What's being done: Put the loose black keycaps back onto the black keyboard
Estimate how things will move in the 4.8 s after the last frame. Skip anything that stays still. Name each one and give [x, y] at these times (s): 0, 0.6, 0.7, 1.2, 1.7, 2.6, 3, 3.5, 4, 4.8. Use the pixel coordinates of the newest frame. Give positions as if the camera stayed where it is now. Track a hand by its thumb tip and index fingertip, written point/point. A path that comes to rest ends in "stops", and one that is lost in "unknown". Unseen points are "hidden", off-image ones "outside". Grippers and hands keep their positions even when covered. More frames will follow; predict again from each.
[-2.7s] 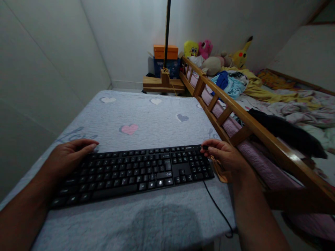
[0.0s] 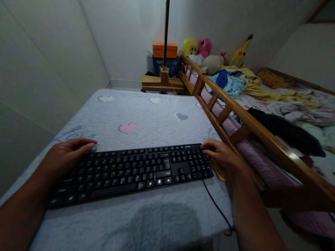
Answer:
right hand: [203, 152]/[202, 151] [202, 151]/[201, 152] [202, 151]/[202, 152] [202, 151]/[202, 153] [203, 148]/[204, 150] [201, 148]/[200, 147] [212, 136]/[211, 137] [224, 147]/[223, 149] [229, 157]/[225, 154] [219, 159]/[221, 159]

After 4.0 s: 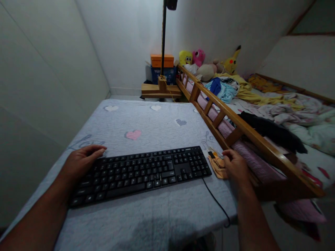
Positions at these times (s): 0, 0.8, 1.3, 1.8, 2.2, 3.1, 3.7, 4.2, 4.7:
wire keycap puller with black handle: [211, 153] [211, 153] [208, 155] [210, 154] [209, 151] [194, 134] [190, 136] [176, 133] [169, 135]
right hand: [225, 156]/[221, 155] [216, 159]/[218, 159] [215, 160]/[213, 160] [212, 159]/[213, 164] [210, 156]/[213, 160] [197, 137]/[196, 138] [198, 141]/[198, 141] [184, 137]/[182, 136] [205, 141]/[203, 140]

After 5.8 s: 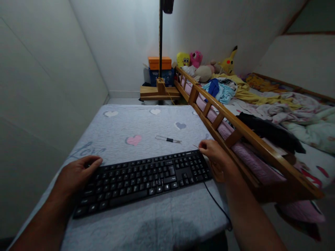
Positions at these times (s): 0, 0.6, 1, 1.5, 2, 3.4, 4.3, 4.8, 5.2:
bunch of cotton swabs: [197, 146] [173, 146] [173, 146] [173, 146] [173, 146] [173, 146] [162, 143] [156, 140] [147, 140]
small yellow cleaning brush: hidden hidden [215, 158] [194, 141] [172, 141] [176, 149] [184, 146] [183, 146] [179, 149]
left hand: [102, 161]/[100, 162] [102, 159]/[101, 161] [101, 160]/[100, 161] [103, 159]/[102, 161] [103, 159]/[102, 161] [134, 142]/[140, 142] [159, 142]/[159, 143] [151, 141]/[152, 140] [140, 141]/[141, 142]
right hand: [201, 149]/[199, 151] [209, 146]/[206, 146] [216, 161]/[217, 161] [193, 143]/[191, 141] [173, 147]/[173, 146] [177, 145]/[173, 150] [184, 144]/[181, 146] [183, 144]/[180, 146] [177, 150]/[178, 149]

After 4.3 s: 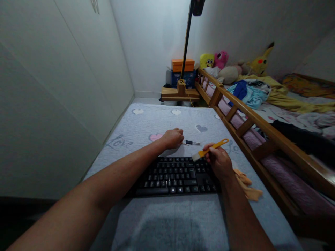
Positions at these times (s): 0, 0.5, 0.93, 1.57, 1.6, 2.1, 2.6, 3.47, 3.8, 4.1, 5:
bunch of cotton swabs: [183, 144] [178, 141] [170, 139] [167, 140] stops
small yellow cleaning brush: [209, 150] [208, 150] [205, 152] [192, 157] [191, 158] [191, 160] [191, 160] [192, 160] [193, 160] [200, 159] [203, 160]
left hand: [181, 142]/[180, 143] [173, 141]/[173, 140] [162, 139]/[163, 140] [139, 142]/[138, 141] [139, 142]/[137, 141] [136, 145]/[136, 144] stops
right hand: [209, 148]/[205, 150] [208, 148]/[204, 150] [201, 153]/[203, 152] [189, 159]/[188, 158] [188, 159]/[187, 158] [189, 164]/[187, 163] [188, 163]/[187, 164] [190, 160]/[188, 163] [190, 161]/[188, 163] [197, 159]/[195, 163] [200, 160]/[198, 163]

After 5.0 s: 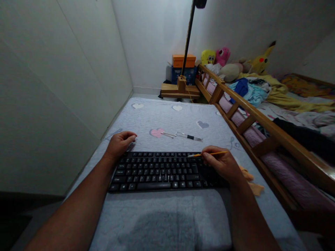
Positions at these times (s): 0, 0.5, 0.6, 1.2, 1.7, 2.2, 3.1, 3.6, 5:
small yellow cleaning brush: [206, 154] [213, 153] [216, 152] [212, 152] [215, 152] [207, 149] [208, 149] [194, 147] [192, 145]
right hand: [204, 154]/[201, 158] [212, 151]/[210, 156] [215, 151]/[213, 156] [211, 152]/[209, 155] [215, 151]/[213, 156] [203, 148]/[201, 148] [204, 147]/[202, 149] [191, 146]/[189, 147] [187, 144]/[187, 147]

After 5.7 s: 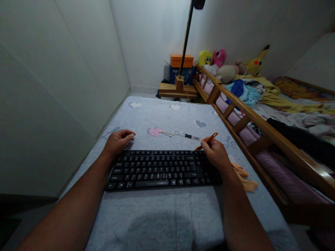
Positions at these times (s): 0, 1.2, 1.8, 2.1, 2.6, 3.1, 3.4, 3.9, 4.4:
small yellow cleaning brush: [205, 143] [218, 142] [204, 144] [213, 143] [206, 142] [195, 145] [203, 145] [192, 146] [200, 145]
right hand: [202, 141]/[201, 144] [215, 141]/[214, 144] [201, 142]/[200, 145] [209, 142]/[209, 144] [203, 141]/[202, 144] [192, 145]/[192, 147] [200, 143]/[199, 145] [188, 145]/[187, 147] [197, 144]/[196, 146]

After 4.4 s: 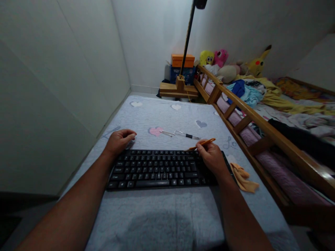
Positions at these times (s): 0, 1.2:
small yellow cleaning brush: [200, 145] [218, 145]
right hand: [198, 144]/[196, 146] [216, 146]/[213, 147]

